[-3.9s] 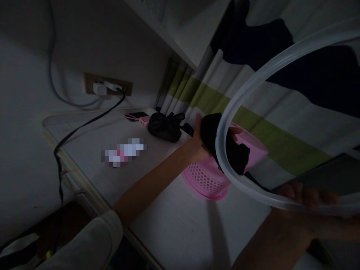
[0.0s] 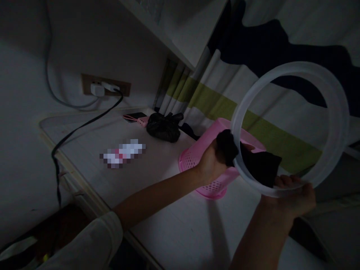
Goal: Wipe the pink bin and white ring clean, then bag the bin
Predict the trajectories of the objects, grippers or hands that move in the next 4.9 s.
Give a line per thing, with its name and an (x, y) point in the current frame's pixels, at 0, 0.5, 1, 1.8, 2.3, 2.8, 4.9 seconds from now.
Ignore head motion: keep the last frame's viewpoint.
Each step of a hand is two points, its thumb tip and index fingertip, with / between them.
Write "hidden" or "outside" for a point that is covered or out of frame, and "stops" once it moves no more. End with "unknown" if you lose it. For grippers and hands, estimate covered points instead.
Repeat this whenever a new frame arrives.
translucent white plastic ring: (290, 129) (293, 121) (281, 118) (241, 117) (243, 118) (256, 120) (296, 119)
black wiping cloth: (249, 159) (270, 178) (268, 179) (248, 145) (233, 140) (242, 135) (262, 170)
left hand: (227, 136)/(240, 146) (263, 177)/(261, 162) (265, 188)/(263, 165) (238, 138)/(239, 129) (213, 124)/(218, 116) (223, 128)/(222, 125) (247, 160)/(250, 147)
right hand: (307, 185)/(296, 184) (296, 180)/(291, 171) (280, 170)/(263, 169) (273, 159)/(288, 154) (245, 183)/(247, 168) (244, 175)/(250, 168) (223, 189)/(225, 173)

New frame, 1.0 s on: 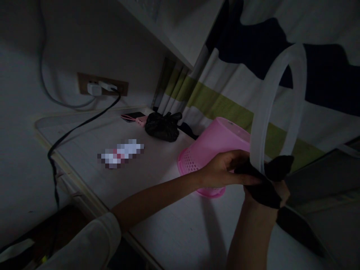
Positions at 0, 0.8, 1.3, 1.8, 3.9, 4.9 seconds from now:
translucent white plastic ring: (278, 116) (239, 116) (241, 117) (254, 119) (293, 117) (252, 113)
black wiping cloth: (265, 178) (246, 144) (231, 139) (240, 134) (260, 169) (239, 134)
left hand: (263, 186)/(261, 164) (236, 137)/(237, 128) (211, 123)/(216, 115) (221, 128)/(220, 124) (245, 159)/(248, 146) (224, 129)/(224, 124)
right hand: (278, 169)/(261, 168) (271, 157)/(285, 153) (243, 182)/(246, 167) (243, 174)/(248, 166) (221, 187)/(224, 172) (223, 178)/(231, 165)

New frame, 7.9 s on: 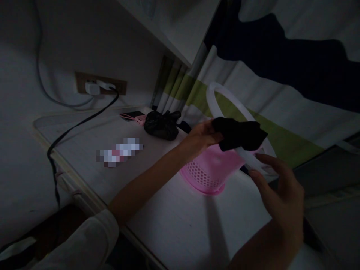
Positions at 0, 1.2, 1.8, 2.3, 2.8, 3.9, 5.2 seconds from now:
black wiping cloth: (240, 134) (250, 150) (229, 124) (237, 134) (241, 141) (243, 144) (227, 124)
left hand: (227, 136)/(225, 126) (245, 154)/(241, 139) (216, 127)/(215, 122) (232, 136)/(232, 130) (238, 142)/(234, 134) (242, 149)/(237, 137) (218, 127)/(217, 123)
right hand: (250, 171)/(257, 158) (245, 169)/(252, 164) (261, 177)/(259, 161) (247, 166)/(252, 156) (245, 163)/(252, 152) (243, 162)/(250, 157) (253, 168)/(259, 159)

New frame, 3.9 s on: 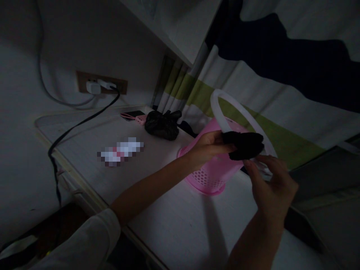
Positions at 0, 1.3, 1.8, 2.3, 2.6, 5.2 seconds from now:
translucent white plastic ring: (245, 134) (243, 133) (244, 135) (247, 132) (268, 136) (260, 115)
black wiping cloth: (244, 145) (228, 124) (233, 127) (237, 133) (215, 119) (223, 135)
left hand: (244, 149)/(238, 138) (220, 127)/(219, 123) (229, 131)/(228, 125) (229, 140)/(226, 128) (209, 118)/(209, 118) (217, 122)/(230, 118)
right hand: (244, 163)/(251, 158) (254, 168)/(260, 160) (257, 164)/(266, 158) (275, 168)/(278, 160) (297, 174)/(302, 166) (236, 152)/(249, 151)

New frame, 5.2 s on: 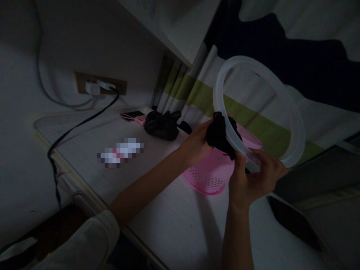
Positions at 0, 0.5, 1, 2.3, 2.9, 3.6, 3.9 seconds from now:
translucent white plastic ring: (259, 115) (240, 116) (268, 93) (240, 128) (243, 129) (244, 117) (254, 110)
black wiping cloth: (222, 135) (228, 141) (235, 148) (223, 132) (242, 154) (229, 142) (233, 143)
right hand: (235, 152)/(248, 151) (225, 152)/(238, 151) (238, 154)/(247, 153) (254, 164)/(259, 156) (247, 160)/(252, 152) (247, 170)/(252, 167) (242, 165)/(251, 163)

